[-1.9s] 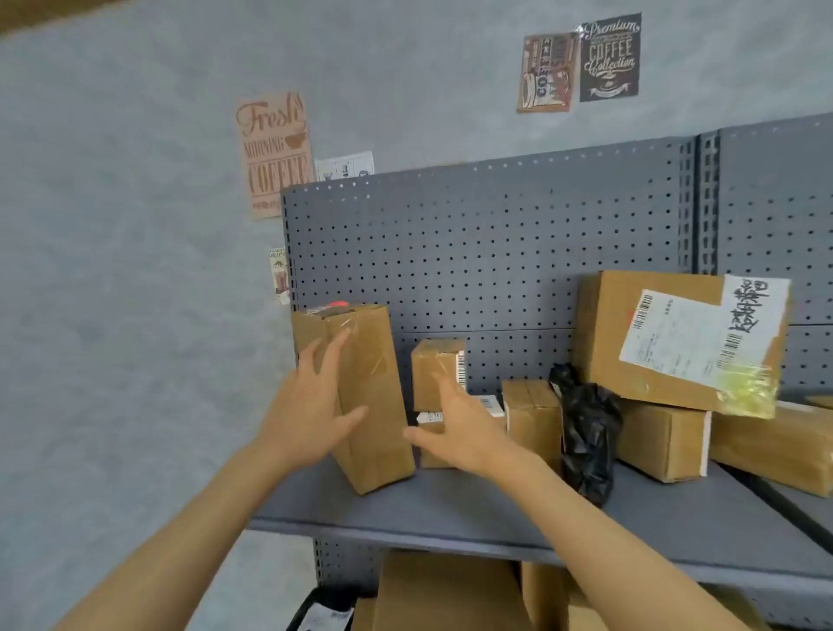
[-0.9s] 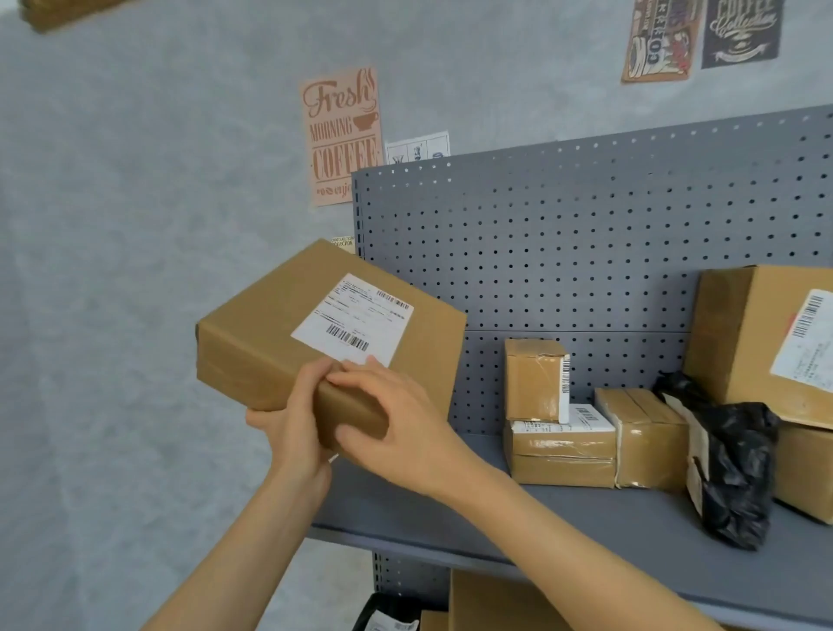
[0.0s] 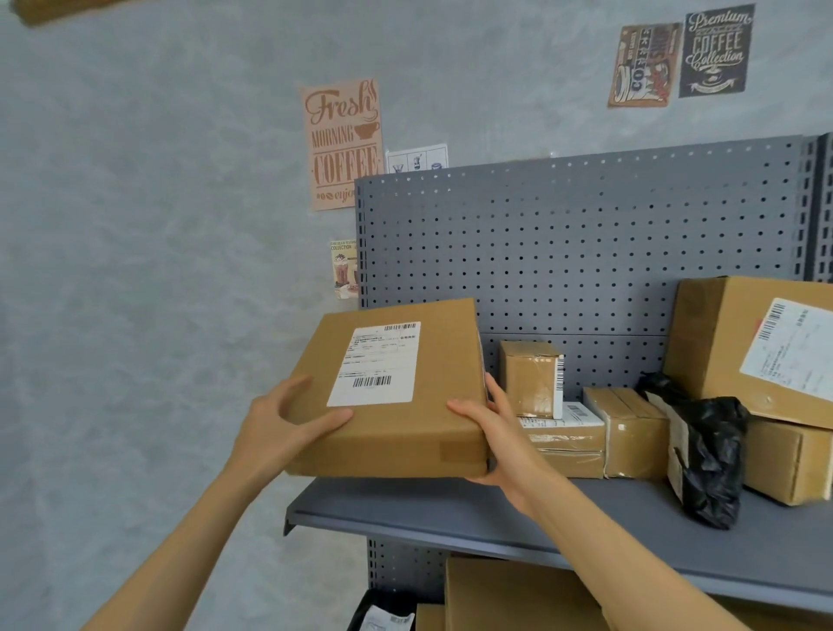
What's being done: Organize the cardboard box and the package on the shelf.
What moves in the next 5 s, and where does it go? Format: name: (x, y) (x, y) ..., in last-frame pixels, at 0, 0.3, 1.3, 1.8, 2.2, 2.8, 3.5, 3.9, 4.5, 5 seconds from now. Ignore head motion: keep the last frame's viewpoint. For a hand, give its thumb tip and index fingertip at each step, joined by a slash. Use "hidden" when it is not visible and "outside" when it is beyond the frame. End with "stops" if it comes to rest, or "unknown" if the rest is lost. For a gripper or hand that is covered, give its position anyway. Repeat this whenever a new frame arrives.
large flat cardboard box: (388, 388) (393, 426) (414, 433) stops
small cardboard box with handwritten side label: (531, 380) (531, 380) (531, 380) (529, 372) (516, 340) (465, 334) (448, 375) stops
small flat cardboard box with white label: (566, 442) (566, 442) (566, 442) (566, 442) (566, 442) (566, 442) (566, 442) (566, 442) (563, 428) (579, 377)
left hand: (354, 412)/(313, 368) (358, 436)/(334, 402) (408, 412)/(380, 366) (568, 398)/(501, 336) (553, 377)/(490, 323) (452, 345)/(446, 339) (433, 360)/(427, 351) (445, 359)/(406, 326) (549, 414)/(532, 394) (534, 361)/(524, 328)
right hand: (447, 401)/(477, 369) (451, 426)/(479, 405) (527, 388)/(560, 386) (528, 403)/(553, 370) (529, 381)/(530, 333) (488, 366)/(495, 328) (480, 381)/(486, 343) (520, 374)/(534, 355) (560, 416)/(583, 406) (568, 438)/(604, 369)

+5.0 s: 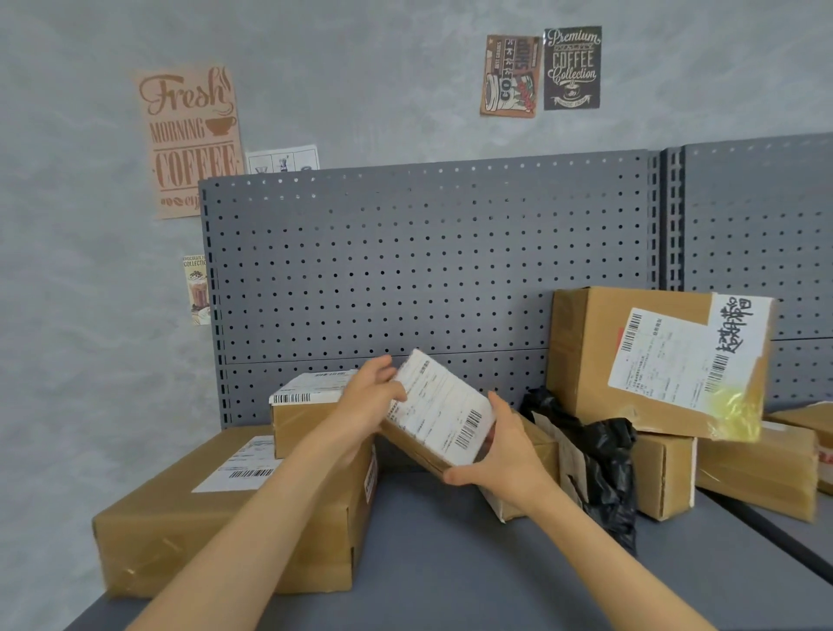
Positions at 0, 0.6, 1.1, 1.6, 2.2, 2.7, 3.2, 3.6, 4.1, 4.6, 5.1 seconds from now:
small flat cardboard box with white label: (436, 414) (473, 417) (446, 468) (419, 452) stops
small taped cardboard box: (536, 462) (536, 462) (536, 462) (507, 463) (485, 435) (486, 405) (488, 460) (483, 459) (489, 465) (490, 465) (487, 487)
black plastic package with white label: (596, 468) (596, 468) (596, 468) (596, 468) (596, 468) (596, 468) (596, 468) (596, 468) (583, 483) (558, 461) (545, 379)
left hand: (400, 392)/(393, 353) (432, 418)/(414, 362) (412, 471)/(400, 424) (391, 452)/(401, 432) (470, 460)/(448, 399) (480, 441)/(458, 384) (464, 465)/(457, 446) (461, 472)/(448, 426) (506, 458)/(511, 413) (505, 459)/(510, 417) (540, 456)/(482, 380)
right hand: (440, 481)/(481, 392) (444, 455)/(465, 385) (445, 492)/(441, 442) (469, 425)/(468, 397) (491, 417)/(519, 401) (503, 413)/(510, 395) (494, 482)/(501, 452) (505, 489)/(531, 435) (560, 438)/(586, 418) (580, 451)/(584, 429) (571, 398)/(582, 385)

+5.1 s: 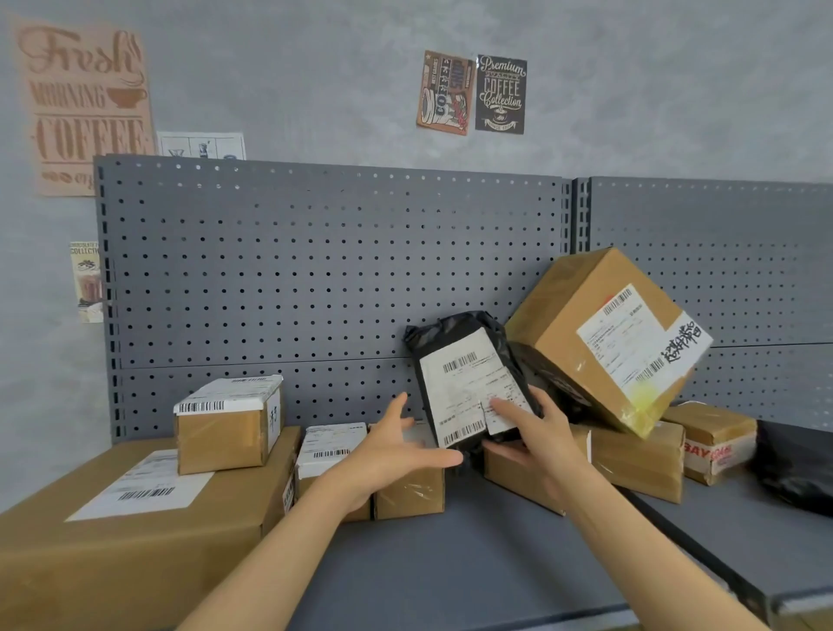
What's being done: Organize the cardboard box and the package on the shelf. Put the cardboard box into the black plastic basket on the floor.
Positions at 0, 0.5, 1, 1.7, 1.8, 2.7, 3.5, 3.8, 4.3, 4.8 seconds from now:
black plastic package with white label: (469, 384) (441, 409) (421, 397) (432, 453) (422, 479) (385, 547) (374, 522) stops
large cardboard box with yellow tape: (609, 341) (609, 341) (609, 341) (609, 341) (609, 341) (609, 341) (609, 341) (619, 367) (723, 288) (797, 288)
left hand: (461, 458)/(409, 385) (436, 471)/(399, 409) (401, 467)/(369, 389) (384, 402)/(335, 347) (392, 425)/(366, 374) (345, 509)/(360, 424) (530, 434)/(461, 394) (523, 424)/(469, 409) (649, 334)/(570, 270) (717, 357)/(633, 278)
right hand: (491, 401)/(502, 388) (461, 423)/(469, 413) (452, 428)/(450, 417) (493, 430)/(466, 437) (487, 446)/(460, 459) (443, 467)/(458, 460) (634, 362)/(666, 307) (625, 344)/(622, 306) (691, 352)/(708, 306) (733, 348)/(746, 315)

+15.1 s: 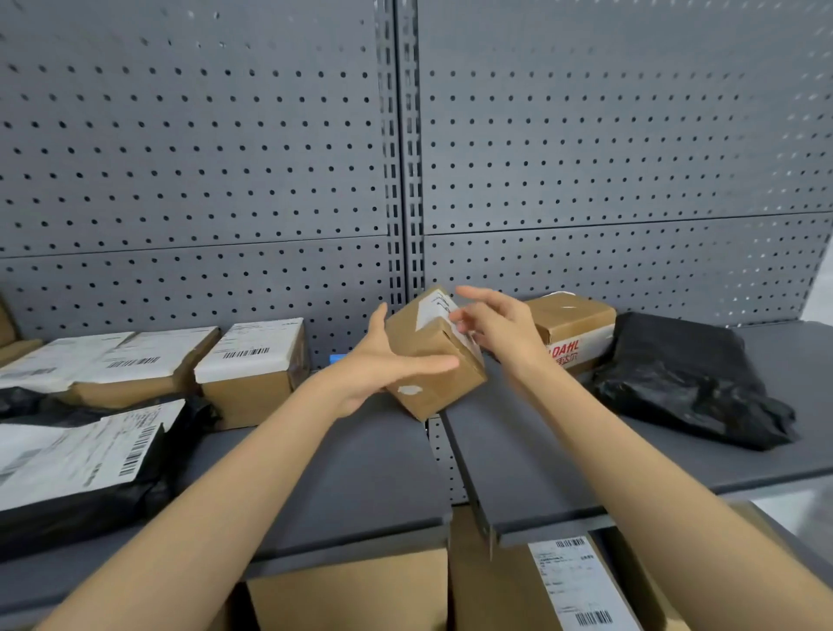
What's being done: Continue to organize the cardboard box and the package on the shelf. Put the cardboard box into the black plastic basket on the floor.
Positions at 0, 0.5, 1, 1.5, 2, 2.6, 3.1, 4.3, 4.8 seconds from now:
small cardboard box with handwritten label: (433, 353) (395, 281) (389, 282) (381, 358) (358, 358) (353, 358) (353, 358) (353, 358) hidden
small cardboard box with red-lettered tape: (573, 332) (573, 332) (573, 332) (573, 332) (573, 332) (558, 334) (529, 282) (679, 317) hidden
left hand: (460, 364)/(389, 301) (392, 315)/(334, 268) (390, 352)/(331, 266) (356, 363)/(342, 305) (329, 348)/(323, 328) (551, 357)/(497, 314) (514, 343)/(502, 315) (610, 357)/(643, 220) outside
right hand: (465, 310)/(454, 294) (414, 291)/(412, 299) (401, 324)/(435, 278) (408, 376)/(412, 291) (435, 338)/(450, 300) (538, 337)/(581, 282) (514, 341)/(552, 300) (708, 376)/(798, 268) unknown

